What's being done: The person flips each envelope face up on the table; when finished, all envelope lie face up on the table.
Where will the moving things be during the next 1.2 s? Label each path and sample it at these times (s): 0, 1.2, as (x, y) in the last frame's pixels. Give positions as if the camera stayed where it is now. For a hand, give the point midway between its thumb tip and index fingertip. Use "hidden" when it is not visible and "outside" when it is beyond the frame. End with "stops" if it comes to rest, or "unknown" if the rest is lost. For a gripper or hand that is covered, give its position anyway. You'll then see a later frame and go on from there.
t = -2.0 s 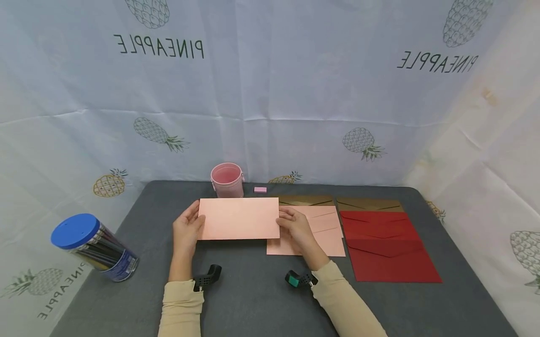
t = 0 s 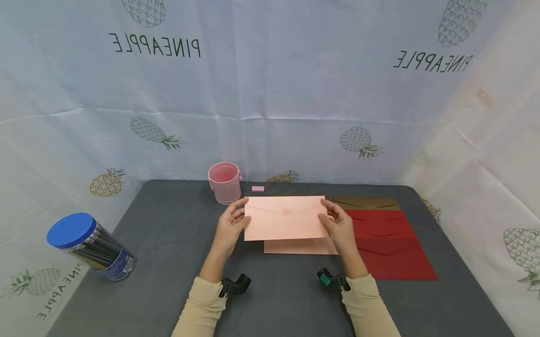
pink envelope: (286, 218) (303, 254)
left hand: (248, 209) (268, 245)
right hand: (321, 208) (337, 246)

